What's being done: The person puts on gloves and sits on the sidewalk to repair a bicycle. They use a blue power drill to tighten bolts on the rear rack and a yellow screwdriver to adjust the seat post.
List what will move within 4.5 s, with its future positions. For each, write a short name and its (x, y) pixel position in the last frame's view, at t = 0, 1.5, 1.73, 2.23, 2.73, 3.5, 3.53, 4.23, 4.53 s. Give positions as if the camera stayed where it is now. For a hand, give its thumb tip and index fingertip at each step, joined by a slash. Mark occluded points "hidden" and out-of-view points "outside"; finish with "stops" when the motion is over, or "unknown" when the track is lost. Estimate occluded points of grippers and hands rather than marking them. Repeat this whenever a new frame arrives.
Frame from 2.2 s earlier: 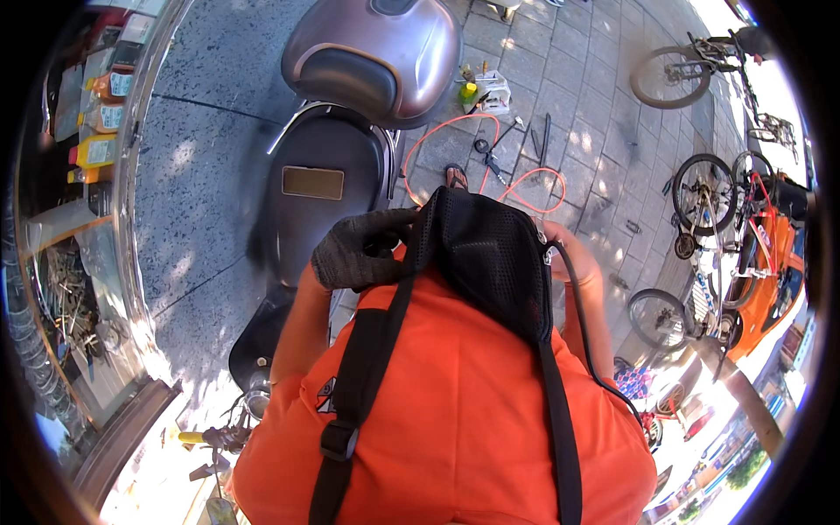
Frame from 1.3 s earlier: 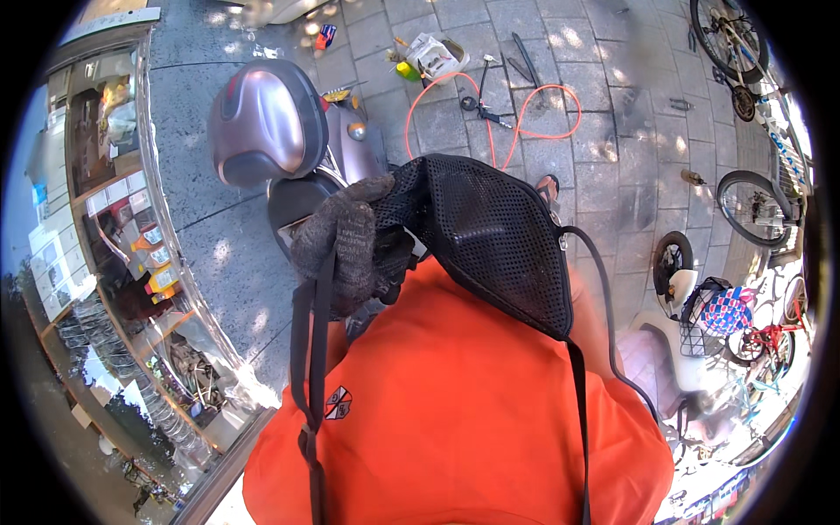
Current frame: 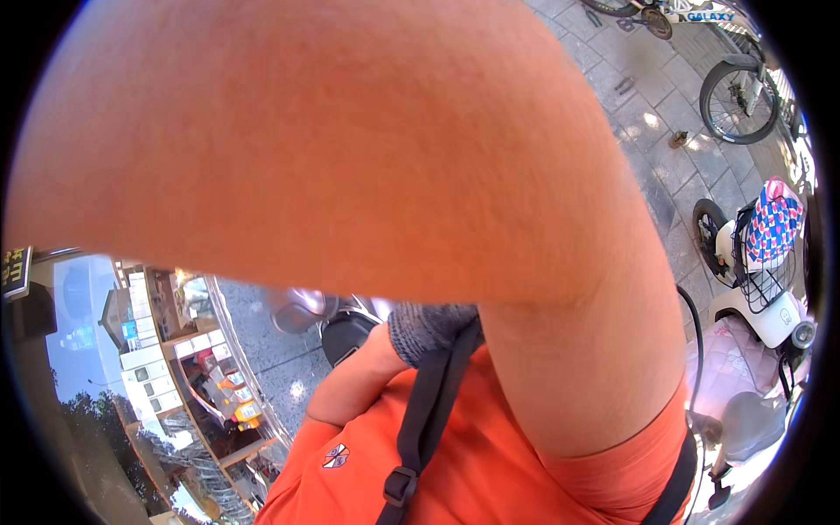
left hand: (488, 304)/(499, 277) (372, 323)/(375, 308) (370, 326)/(372, 312) (374, 329)/(377, 314) (379, 335)/(382, 322) (378, 329)/(382, 317) (377, 328)/(381, 316) (369, 316)/(382, 300) (354, 313)/(379, 301)
right hand: (50, 327)/(64, 310) outside/(282, 523) outside outside outside/(298, 522) (336, 454)/(335, 446) (338, 449)/(335, 442) (344, 458)/(339, 441) (362, 440)/(358, 425)

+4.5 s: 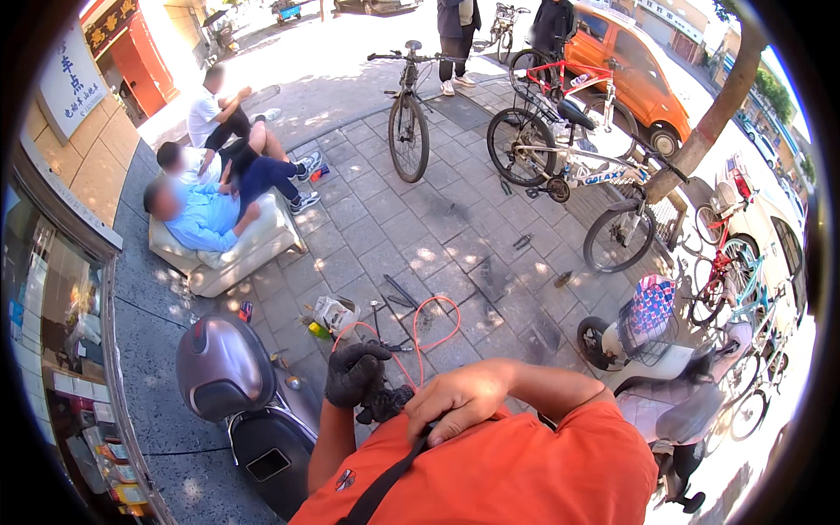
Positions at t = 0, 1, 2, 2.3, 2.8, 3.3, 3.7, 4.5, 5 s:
left hand: (373, 359)/(387, 356) (534, 268)/(536, 266) (507, 145)/(511, 153) (563, 167)/(557, 165) (571, 171)/(568, 176) (562, 183)/(560, 183) (563, 190)/(563, 188) (555, 190)/(546, 194) (568, 198)/(562, 198)
right hand: (438, 444)/(416, 443) (630, 338)/(615, 331) (567, 171)/(557, 168) (561, 171)/(556, 173) (567, 178)/(563, 181) (563, 194)/(558, 198) (562, 178)/(553, 177) (551, 202)/(551, 203) (539, 191)/(537, 190)

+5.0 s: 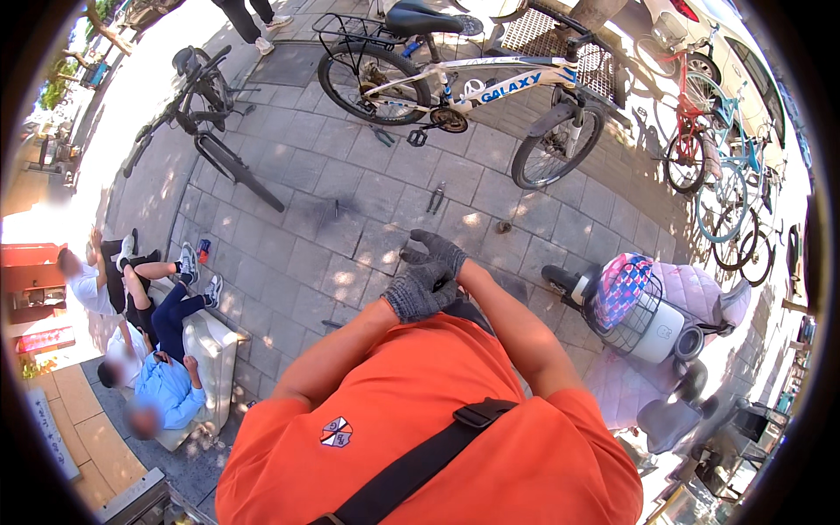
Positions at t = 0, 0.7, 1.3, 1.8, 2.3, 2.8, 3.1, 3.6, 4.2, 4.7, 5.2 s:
black slotted metal rack bracket: hidden hidden (324, 187) (294, 124) (308, 37) hidden hidden hidden hidden hidden hidden
left hand: (456, 288)/(449, 279) (465, 277)/(461, 268) (276, 174)/(302, 157) (269, 108)/(283, 107) (301, 21)/(307, 25) outside outside/(315, 1) outside outside outside (413, 54)/(415, 54)
right hand: (411, 249)/(411, 233) (442, 177)/(431, 182) (357, 191)/(356, 206) (318, 135)/(322, 140) (314, 48)/(321, 52) (334, 33)/(338, 42) (296, 41)/(297, 51) (292, 24)/(294, 25) outside outside (435, 37)/(435, 46)

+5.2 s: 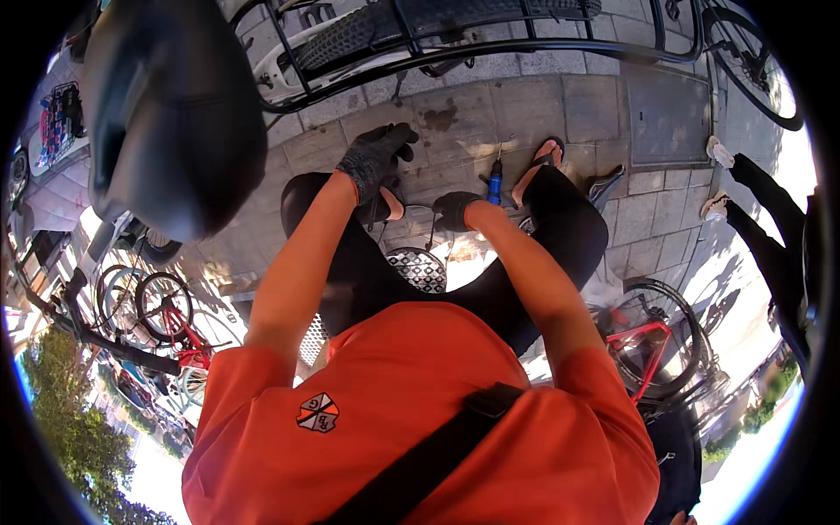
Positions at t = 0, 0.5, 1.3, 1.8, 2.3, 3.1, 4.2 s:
black slotted metal rack bracket: hidden (433, 189) hidden hidden (430, 131) (341, 169) hidden
small wire stool with patterned seat: (416, 268) (431, 255) (423, 246) stops
left hand: (409, 133)/(412, 141) (455, 130)/(462, 139) (464, 209)/(475, 198) (476, 191)/(496, 177) (404, 105)/(405, 86) (331, 141)/(324, 120) (267, 83)/(277, 74)
right hand: (441, 230)/(437, 212) (416, 235)/(419, 224) (515, 146)/(517, 148) (512, 134)/(516, 140) (508, 94)/(504, 94) (315, 155)/(325, 142) (287, 111)/(287, 93)

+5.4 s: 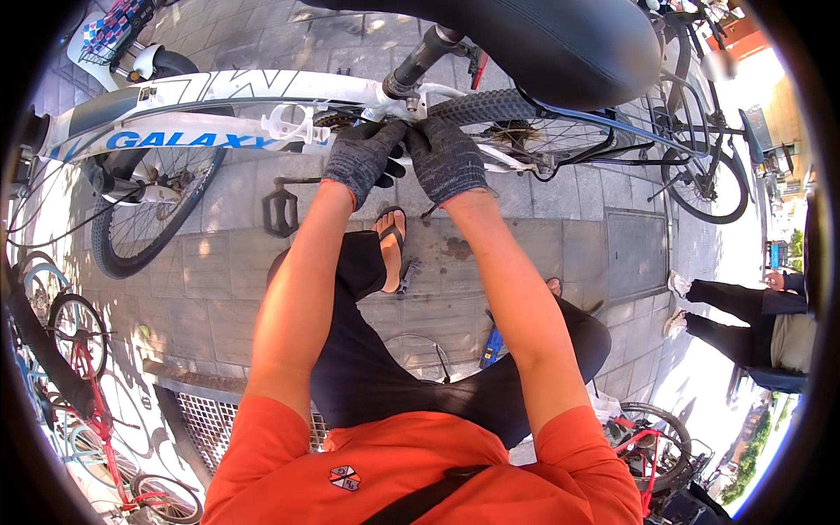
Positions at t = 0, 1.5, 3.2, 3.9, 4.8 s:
left hand: (401, 123)/(401, 138) (400, 135)/(385, 133) (445, 268)/(441, 257) (438, 282)/(434, 279) (478, 307)/(468, 305)
right hand: (412, 133)/(419, 130) (422, 141)/(425, 131) (665, 323)/(659, 320) (516, 365)/(511, 367) (525, 357)/(523, 364)

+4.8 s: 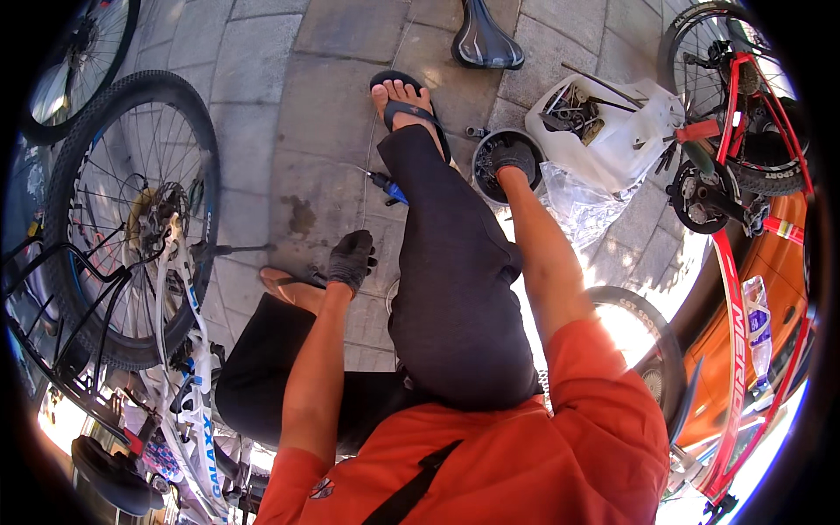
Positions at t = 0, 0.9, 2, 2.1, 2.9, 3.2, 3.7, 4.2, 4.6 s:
black slotted metal rack bracket: hidden hidden (364, 341) (363, 346) (212, 262) (179, 277) (275, 264) (202, 264) (217, 262)
left hand: (368, 233)/(368, 233) (419, 306)/(421, 303) (387, 350)/(378, 351) (382, 332)/(376, 335) (197, 290)/(216, 250) (183, 301)/(202, 290) (191, 263)/(208, 253) (155, 275)/(160, 263) (167, 288)/(175, 272)
right hand: (499, 145)/(511, 146) (499, 146)/(509, 138) (498, 155)/(505, 148) (495, 154)/(504, 148) (211, 292)/(202, 248) (190, 308)/(185, 274) (216, 263)/(219, 244) (374, 159)/(387, 133) (416, 205)/(425, 183)

